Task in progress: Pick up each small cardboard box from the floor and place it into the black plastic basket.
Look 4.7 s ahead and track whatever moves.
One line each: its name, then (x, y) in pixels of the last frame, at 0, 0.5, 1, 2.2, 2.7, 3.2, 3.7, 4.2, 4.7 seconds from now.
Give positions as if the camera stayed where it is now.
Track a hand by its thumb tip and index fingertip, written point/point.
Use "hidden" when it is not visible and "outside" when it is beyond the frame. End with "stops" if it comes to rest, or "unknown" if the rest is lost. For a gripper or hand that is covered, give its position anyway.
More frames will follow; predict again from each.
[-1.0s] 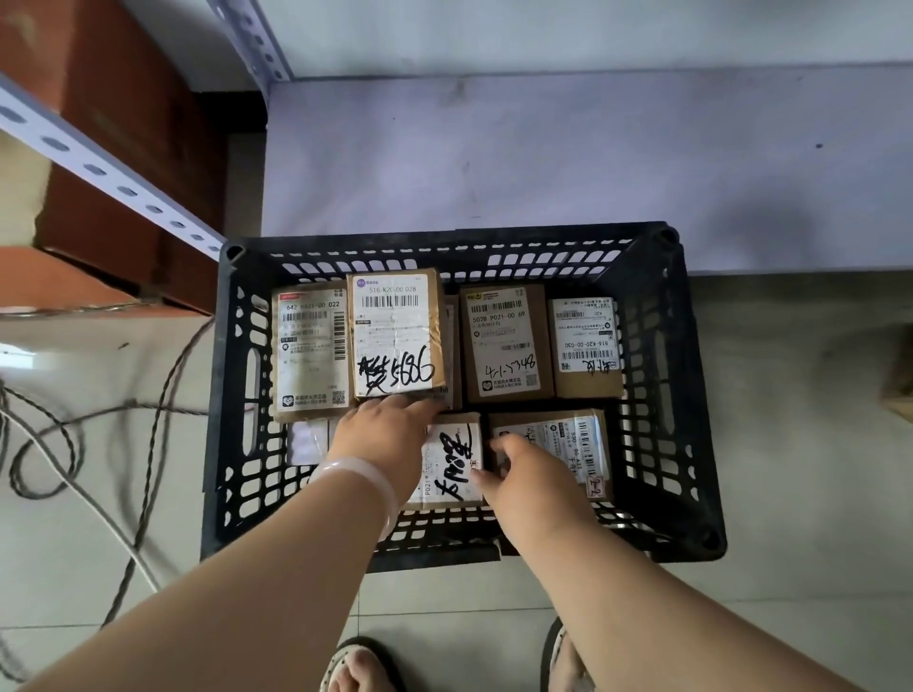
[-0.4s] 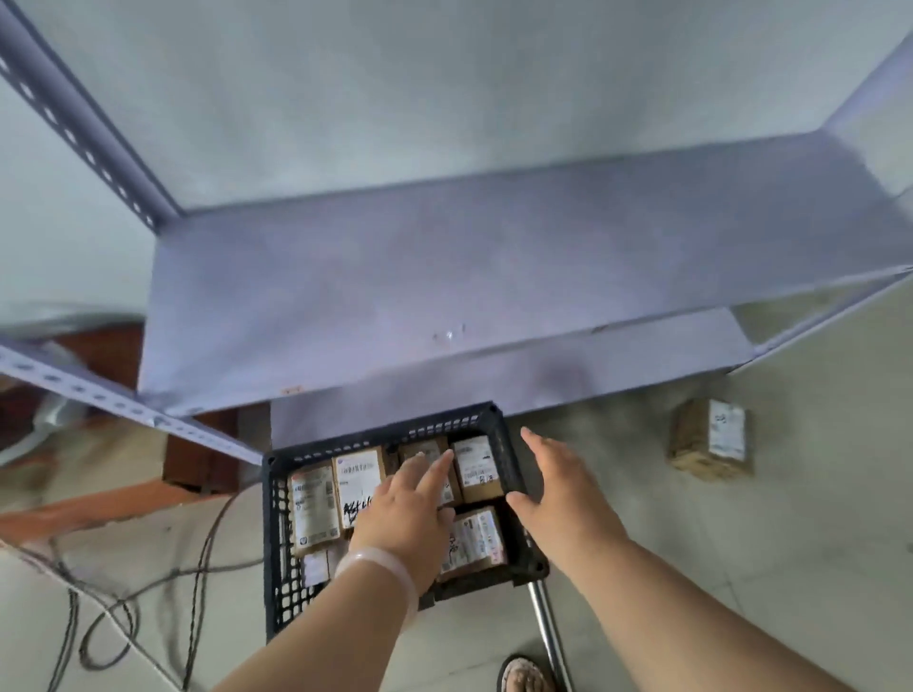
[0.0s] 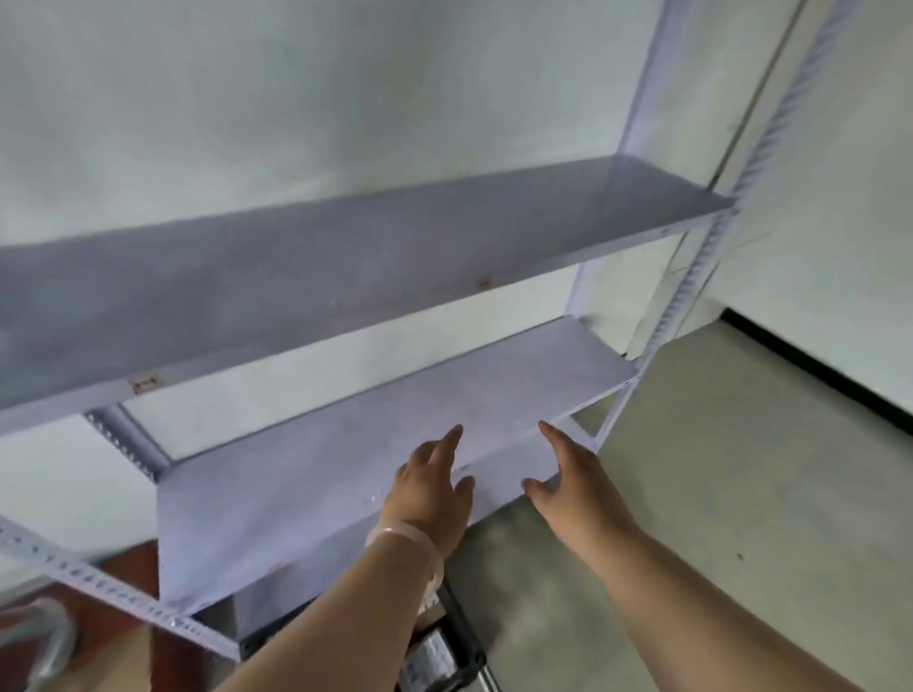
small cardboard box with white label marked 8589: (580, 518) (580, 518) (580, 518) (580, 518) (580, 518) (580, 518) (584, 515) (610, 459) (668, 373)
left hand: (472, 464)/(461, 410) (849, 280)/(826, 187) outside (718, 326)/(701, 302) (623, 434)/(613, 417) (584, 509)/(571, 491) (596, 514)/(577, 501) (627, 453)/(605, 434) (707, 364)/(665, 336)
right hand: (529, 469)/(547, 410) (888, 311)/outside outside (754, 322)/(752, 303) (663, 442)/(659, 428) (612, 511)/(613, 492) (610, 516)/(611, 490) (639, 453)/(642, 425) (714, 363)/(720, 325)

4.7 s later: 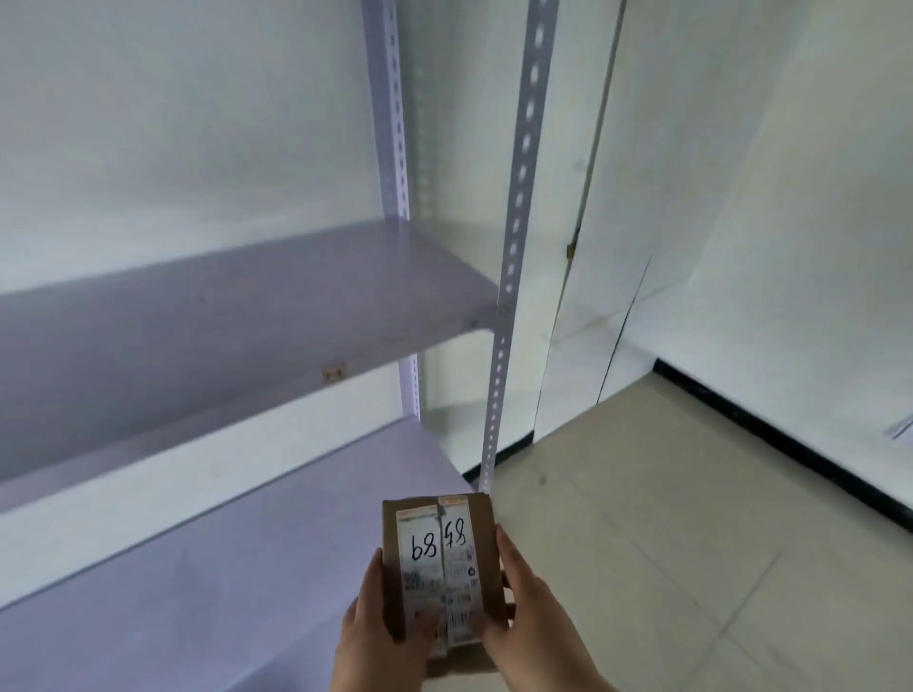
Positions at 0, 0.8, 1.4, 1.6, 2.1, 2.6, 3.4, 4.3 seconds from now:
small cardboard box with white label marked 8589: (441, 576) hidden hidden hidden hidden hidden hidden outside
left hand: (444, 612)/(394, 539) (286, 675)/(163, 491) unknown
right hand: (458, 610)/(489, 513) (437, 612)/(490, 311) unknown

